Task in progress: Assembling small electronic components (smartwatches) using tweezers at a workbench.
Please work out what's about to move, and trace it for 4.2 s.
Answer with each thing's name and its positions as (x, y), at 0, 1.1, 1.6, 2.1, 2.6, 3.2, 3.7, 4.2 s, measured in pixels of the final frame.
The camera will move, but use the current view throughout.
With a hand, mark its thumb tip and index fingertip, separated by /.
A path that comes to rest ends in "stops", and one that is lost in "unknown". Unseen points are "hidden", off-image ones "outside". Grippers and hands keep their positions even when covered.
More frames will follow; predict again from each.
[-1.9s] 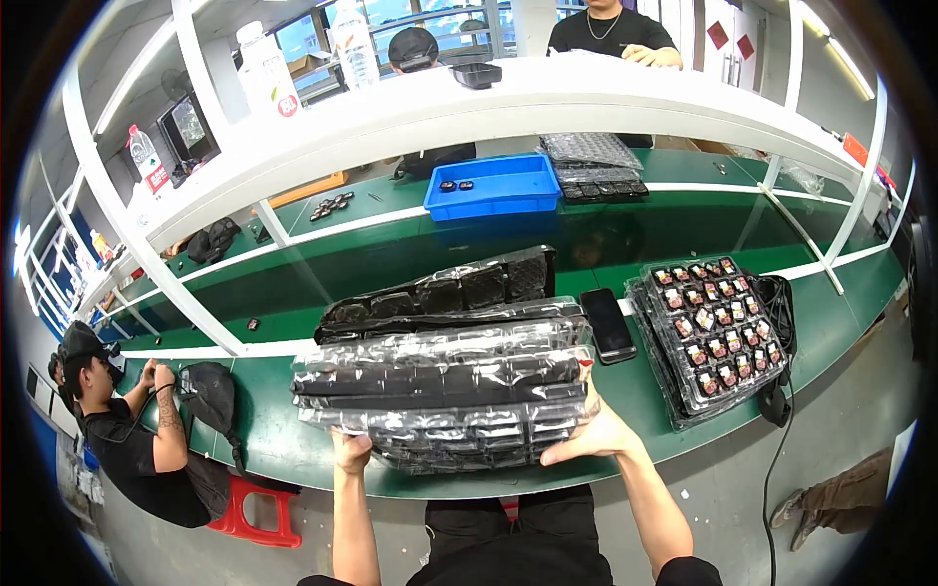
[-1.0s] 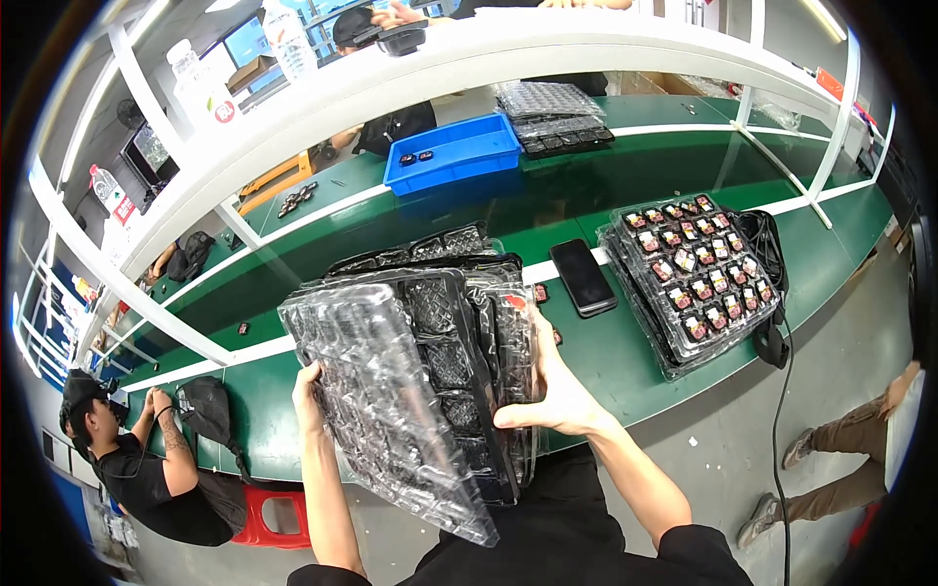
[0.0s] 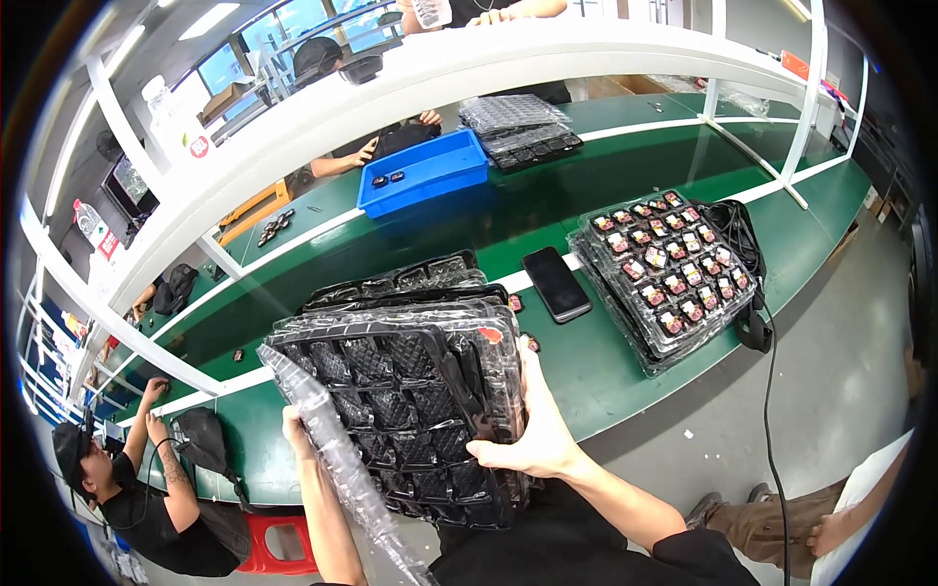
stack of empty black and clear trays: (418, 388) (502, 329) (576, 288) (784, 194) (781, 202) (759, 223) (753, 217) (753, 217)
clear plastic tray: (340, 454) (446, 438) (393, 381) (411, 385) (411, 381) (409, 377) (442, 378) (591, 334)
left hand: (279, 406)/(298, 392) (351, 424)/(346, 383) (299, 407)/(317, 364) (327, 392)/(347, 386) (325, 409)/(342, 410) (321, 407)/(337, 400) (359, 388)/(364, 374) (390, 349)/(409, 337)
right hand: (461, 462)/(504, 329) (559, 442)/(602, 371) (652, 357)/(698, 290) (803, 249)/(814, 254) (795, 223)/(798, 258) (795, 241)/(795, 251) (796, 151)/(802, 152) (662, 330)/(664, 291)

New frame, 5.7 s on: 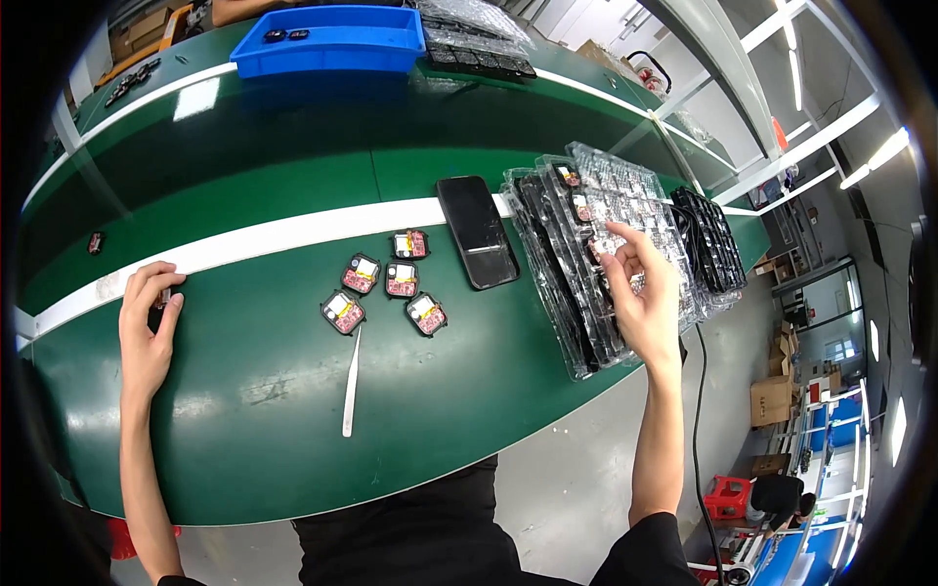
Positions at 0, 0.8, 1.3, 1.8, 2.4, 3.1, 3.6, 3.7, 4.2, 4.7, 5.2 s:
clear plastic tray: (633, 227) (617, 224) (615, 242) (615, 242) (623, 241) (620, 237) (620, 237) (619, 236) (616, 240) stops
left hand: (172, 296)/(174, 281) (173, 299)/(175, 286) (170, 299)/(171, 280) (296, 350)/(304, 282) (592, 348)/(664, 316) (595, 337)/(663, 307) (598, 334)/(666, 310) (597, 335)/(664, 310) (592, 336)/(662, 312) (602, 337)/(660, 314) (611, 333)/(664, 311)
right hand: (607, 256)/(605, 232) (587, 268)/(584, 250) (622, 287)/(638, 256) (627, 382)/(625, 359) (579, 387)/(577, 347) (566, 379)/(586, 352) (563, 377)/(595, 350) (561, 375)/(591, 347) (566, 375)/(597, 346) (564, 374)/(595, 341) (570, 371)/(603, 337)

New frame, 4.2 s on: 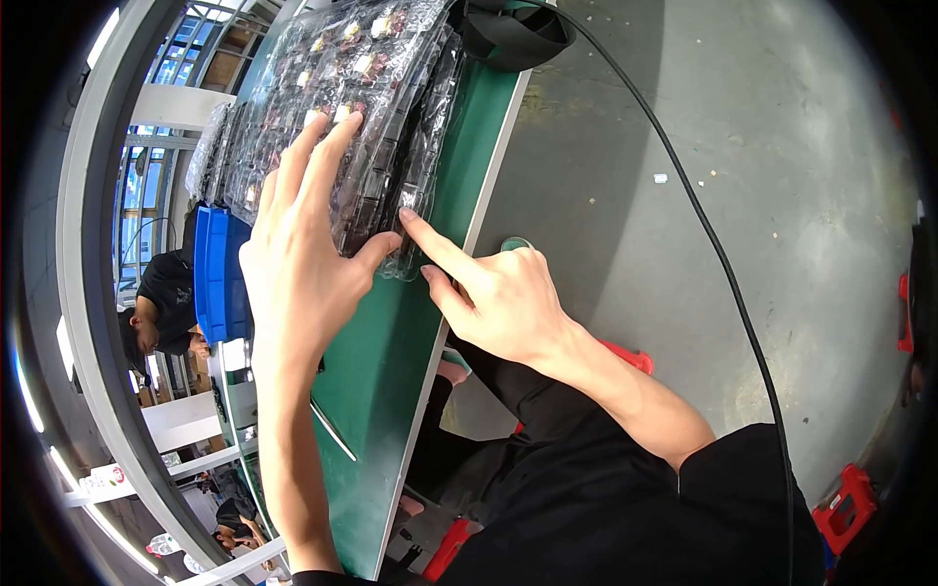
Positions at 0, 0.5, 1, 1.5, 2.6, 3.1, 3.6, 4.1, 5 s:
clear plastic tray: (334, 110) (331, 116) (335, 113) (329, 110) (285, 124) (339, 124) (305, 124) (288, 118) (288, 127)
left hand: (374, 234)/(356, 117) (357, 241)/(349, 130) (344, 234)/(344, 123) (336, 223)/(326, 130) (353, 207)/(297, 159) (249, 160)/(222, 142) (258, 139)/(249, 149) (252, 145)/(264, 152) (251, 146)/(264, 149)
right hand: (434, 271)/(408, 217) (438, 268)/(405, 213) (434, 262)/(398, 203) (434, 265)/(391, 205) (404, 150)/(416, 185) (419, 163)/(483, 95) (372, 266)/(433, 176) (304, 298)/(381, 178) (298, 324)/(351, 194)

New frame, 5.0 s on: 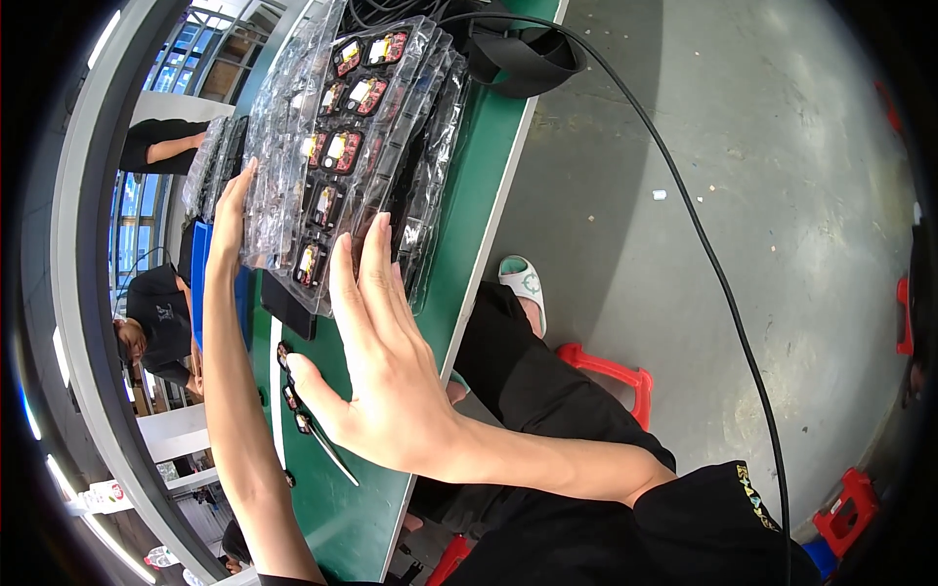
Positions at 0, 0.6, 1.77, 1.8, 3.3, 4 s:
clear plastic tray: (286, 146) (283, 150) (310, 169) (302, 170) (283, 193) (283, 193)
handful of smartwatch modules: (293, 393) (293, 393) (293, 393) (293, 393) (306, 365) (309, 363)
smartwatch module with red board: (289, 479) (289, 479) hidden hidden (258, 518) (252, 520)
left hand: (248, 165)/(261, 168) (249, 163)/(260, 165) (257, 153)/(234, 154) (244, 153)/(225, 154) (313, 454)/(287, 444) (312, 459)/(297, 451)
right hand: (300, 360)/(352, 228) (319, 392)/(321, 272) (376, 348)/(358, 258) (372, 344)/(346, 262) (313, 391)/(300, 372) (305, 379)/(300, 356)

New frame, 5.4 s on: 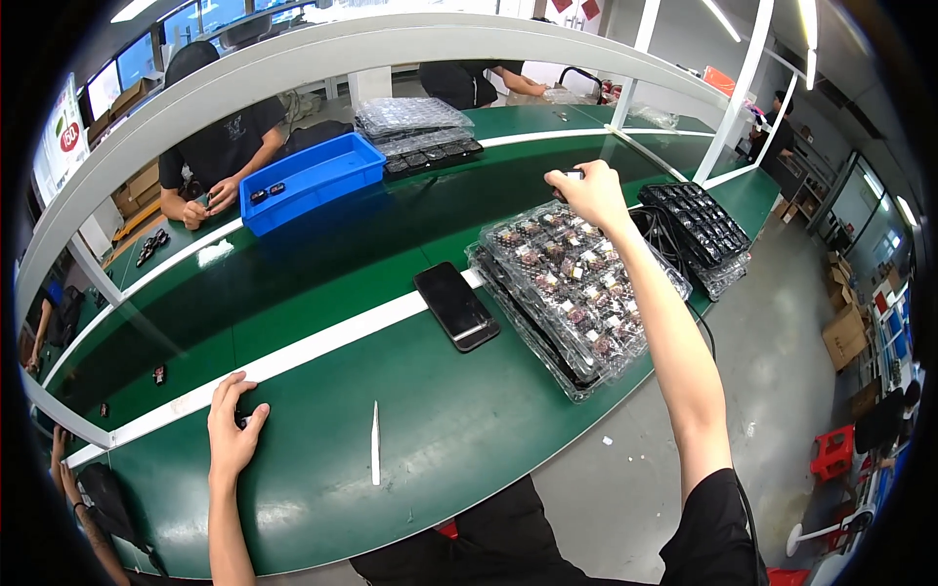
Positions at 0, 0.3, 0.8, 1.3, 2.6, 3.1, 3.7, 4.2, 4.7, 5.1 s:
handful of smartwatch modules: (569, 183) (568, 202) (576, 210) (579, 207) (586, 218) stops
metal tweezers: (375, 444) (375, 444) (375, 444) (375, 444) (375, 444) (375, 444) (389, 435) (341, 405) (348, 403) (354, 404)
smartwatch module with red board: hidden hidden hidden hidden hidden hidden (239, 412) (220, 417) (228, 409) (228, 409)
left hand: (262, 412)/(251, 389) (257, 417)/(245, 395) (258, 415)/(246, 393) (257, 415)/(246, 393) (258, 414)/(247, 394) (259, 414)/(247, 393) (267, 406)/(250, 383) (237, 412)/(222, 387) (244, 405)/(231, 383) (246, 403)/(235, 384)
right hand: (549, 178)/(560, 189) (552, 197)/(569, 199) (571, 200)/(584, 200) (579, 187)/(591, 202) (592, 200)/(601, 216) (609, 200)/(611, 202) (373, 425)/(393, 416) (343, 412)/(350, 402) (351, 416)/(359, 400) (352, 409)/(361, 398)

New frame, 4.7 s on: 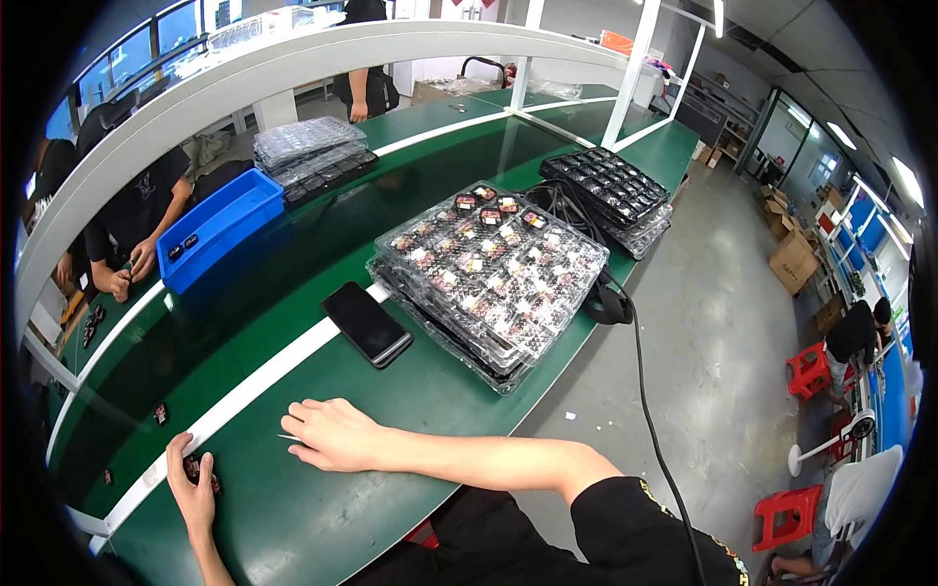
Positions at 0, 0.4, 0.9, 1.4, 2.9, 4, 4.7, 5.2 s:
metal tweezers: (293, 438) (299, 438) (294, 418) (290, 423) (308, 466) (301, 472) (306, 469) (310, 470)
smartwatch module with red board: (211, 482) (211, 481) (209, 470) (222, 478) (283, 485) (281, 484) (280, 489) (281, 492)
left hand: (205, 460)/(189, 441) (206, 458)/(192, 441) (226, 458)/(203, 436) (235, 494)/(212, 471) (292, 506)/(274, 476) (288, 502)/(270, 476) (286, 509)/(269, 478) (288, 513)/(273, 481)
right hand: (300, 450)/(302, 433) (298, 444)/(304, 431) (295, 423)/(301, 414) (292, 421)/(293, 418) (300, 470)/(297, 469) (301, 474)/(287, 466) (301, 474)/(290, 467) (303, 475)/(294, 472)

